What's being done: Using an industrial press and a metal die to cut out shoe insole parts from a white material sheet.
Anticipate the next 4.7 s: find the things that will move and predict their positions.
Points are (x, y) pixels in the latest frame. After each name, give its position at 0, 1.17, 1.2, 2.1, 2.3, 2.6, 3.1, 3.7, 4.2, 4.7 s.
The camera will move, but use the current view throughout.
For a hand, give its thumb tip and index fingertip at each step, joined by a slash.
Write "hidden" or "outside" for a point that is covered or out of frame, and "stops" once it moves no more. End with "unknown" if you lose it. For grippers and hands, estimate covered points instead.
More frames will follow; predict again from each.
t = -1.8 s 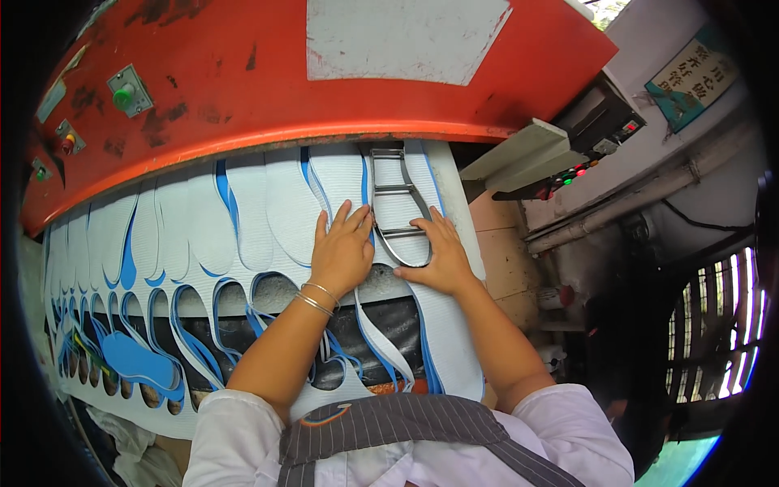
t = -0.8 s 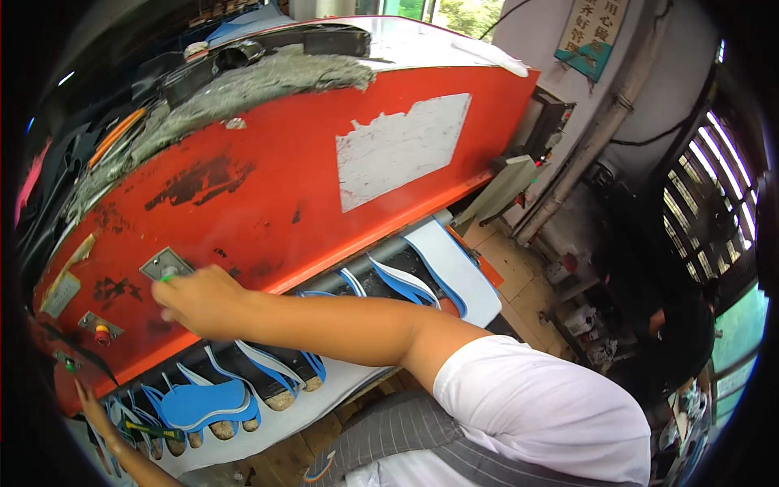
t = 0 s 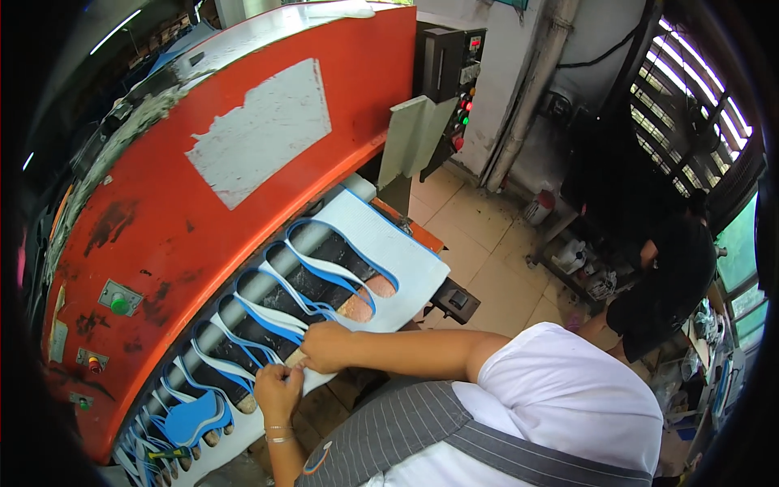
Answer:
metal insole-shaped cutting die: hidden (365, 235) (364, 233) (364, 247) (359, 247) (367, 253) (375, 249) (384, 231) (456, 243) (367, 381)
white and blue material sheet: (237, 335) (269, 410) stops
left hand: (297, 368)/(289, 376) (398, 291)/(395, 287) (398, 291)/(396, 287) (417, 287)/(412, 283) (400, 284)/(392, 275) (407, 304)/(405, 295) (424, 302)/(417, 301) (421, 298)/(384, 273) (485, 289)/(436, 256) (436, 416)/(340, 387)
right hand: (304, 367)/(316, 354) (407, 292)/(412, 283) (407, 291)/(414, 282) (417, 293)/(419, 287) (414, 294)/(414, 285) (422, 301)/(419, 293) (434, 296)/(431, 291) (436, 272)/(437, 262) (506, 218)/(487, 221) (433, 427)/(388, 384)

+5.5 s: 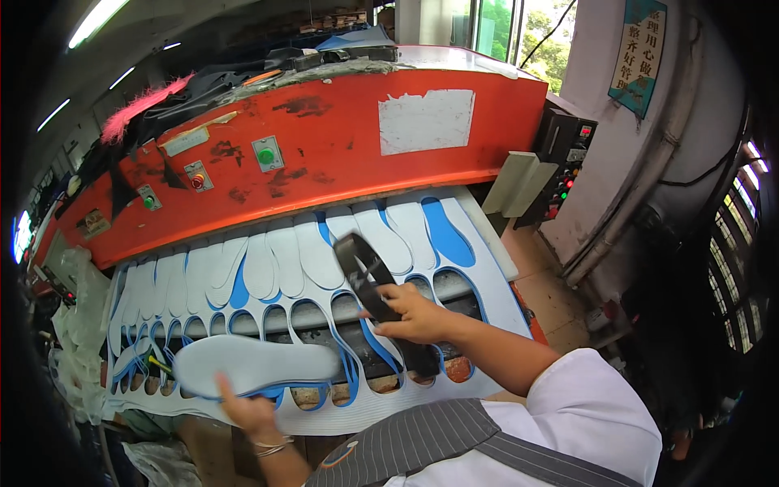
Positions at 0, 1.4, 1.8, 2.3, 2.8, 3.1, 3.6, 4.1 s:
metal insole-shaped cutting die: (382, 302) (414, 349) stops
stack of white and blue insoles: (256, 365) (440, 217) (437, 263) (435, 212) (390, 210) (348, 246) (340, 250) (254, 268)
left hand: (217, 373)/(225, 355) (457, 234)/(458, 233) (431, 272)/(437, 255) (427, 185)/(422, 182) (375, 187)/(359, 175) (370, 268)/(380, 266) (365, 256)/(367, 258) (255, 276)/(241, 253)
right hand: (380, 338)/(364, 320) (473, 231)/(474, 220) (414, 204)/(417, 212) (436, 214)/(426, 208) (448, 200)/(432, 212) (413, 223)/(416, 238) (388, 227)/(390, 240) (337, 228)/(351, 234)

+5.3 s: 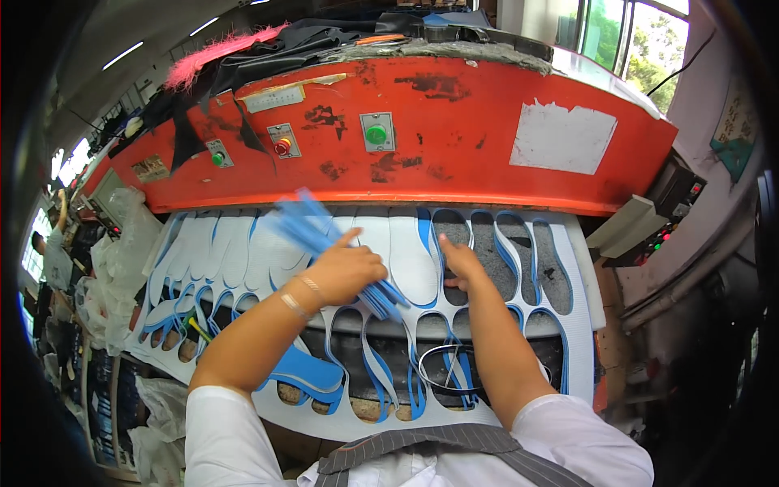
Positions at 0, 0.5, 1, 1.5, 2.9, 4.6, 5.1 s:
white and blue material sheet: (335, 308) (343, 300) (300, 294) (300, 294) (300, 294) (300, 294) (285, 291)
stack of white and blue insoles: (337, 256) (374, 245) (300, 274) (296, 295) (245, 309) (217, 333) (280, 252)
left hand: (356, 285)/(375, 282) (375, 270)/(395, 269) (308, 294)/(320, 284) (298, 319)/(312, 312) (271, 318)/(284, 297) (228, 345)/(221, 307) (272, 271)/(293, 267)
right hand: (443, 235)/(448, 248) (428, 242)/(425, 252) (384, 238)/(400, 215) (351, 306)/(355, 261) (355, 239)/(369, 246) (339, 263)/(344, 261) (335, 235)/(328, 238)

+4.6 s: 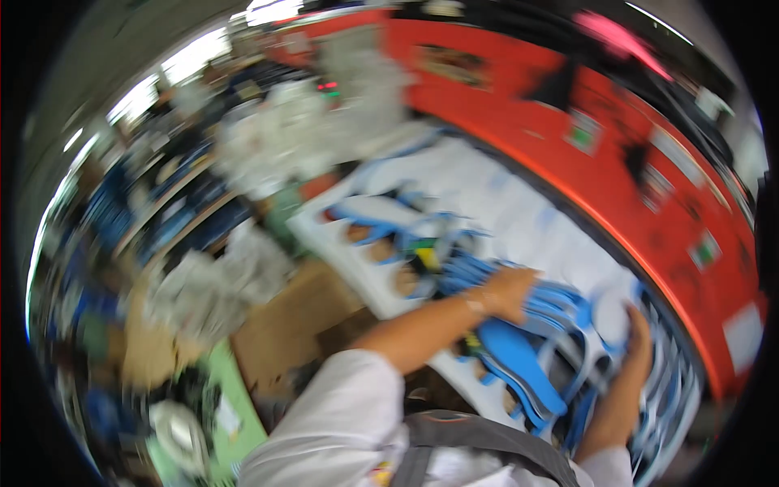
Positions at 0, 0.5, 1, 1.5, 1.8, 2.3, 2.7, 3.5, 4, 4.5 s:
white and blue material sheet: (536, 268) (610, 311) (599, 318) (580, 303) (580, 303) (580, 303) (580, 303) (580, 303) (573, 298) (569, 294)
stack of white and blue insoles: (511, 296) (619, 272) (594, 288) (573, 277) (620, 244) (644, 272) (532, 156) (571, 226) (566, 225) (549, 212)
left hand: (522, 319)/(538, 276) (605, 283)/(619, 293) (580, 308)/(607, 305) (562, 294)/(572, 251) (629, 230)/(626, 234) (635, 274)/(630, 255) (527, 222)/(517, 149) (548, 231)/(581, 250) (546, 234)/(579, 250) (531, 239)/(564, 241)
right hand: (626, 307)/(620, 305) (643, 287)/(635, 283) (634, 292)/(633, 297) (612, 244)/(610, 253) (618, 251)/(612, 246) (649, 267)/(634, 257) (619, 253)/(630, 262) (611, 241)/(589, 240) (590, 248)/(588, 246) (594, 258)/(604, 260)

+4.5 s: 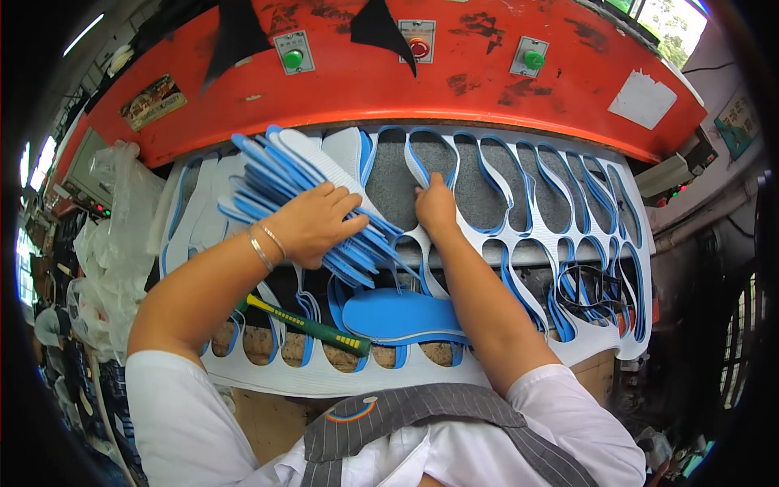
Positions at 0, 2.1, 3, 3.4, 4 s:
stack of white and blue insoles: (313, 207) (318, 297) (264, 378) outside outside
blue-topped insole pile: (408, 317) (408, 317) (408, 317) (456, 360) (416, 282)
left hand: (320, 252)/(356, 221) (355, 331)/(367, 282) (311, 409)/(219, 393) outside outside
right hand: (414, 182)/(428, 173) (356, 203)/(373, 202) (374, 253)/(383, 220) (502, 397)/(461, 369) (464, 349)/(438, 320)

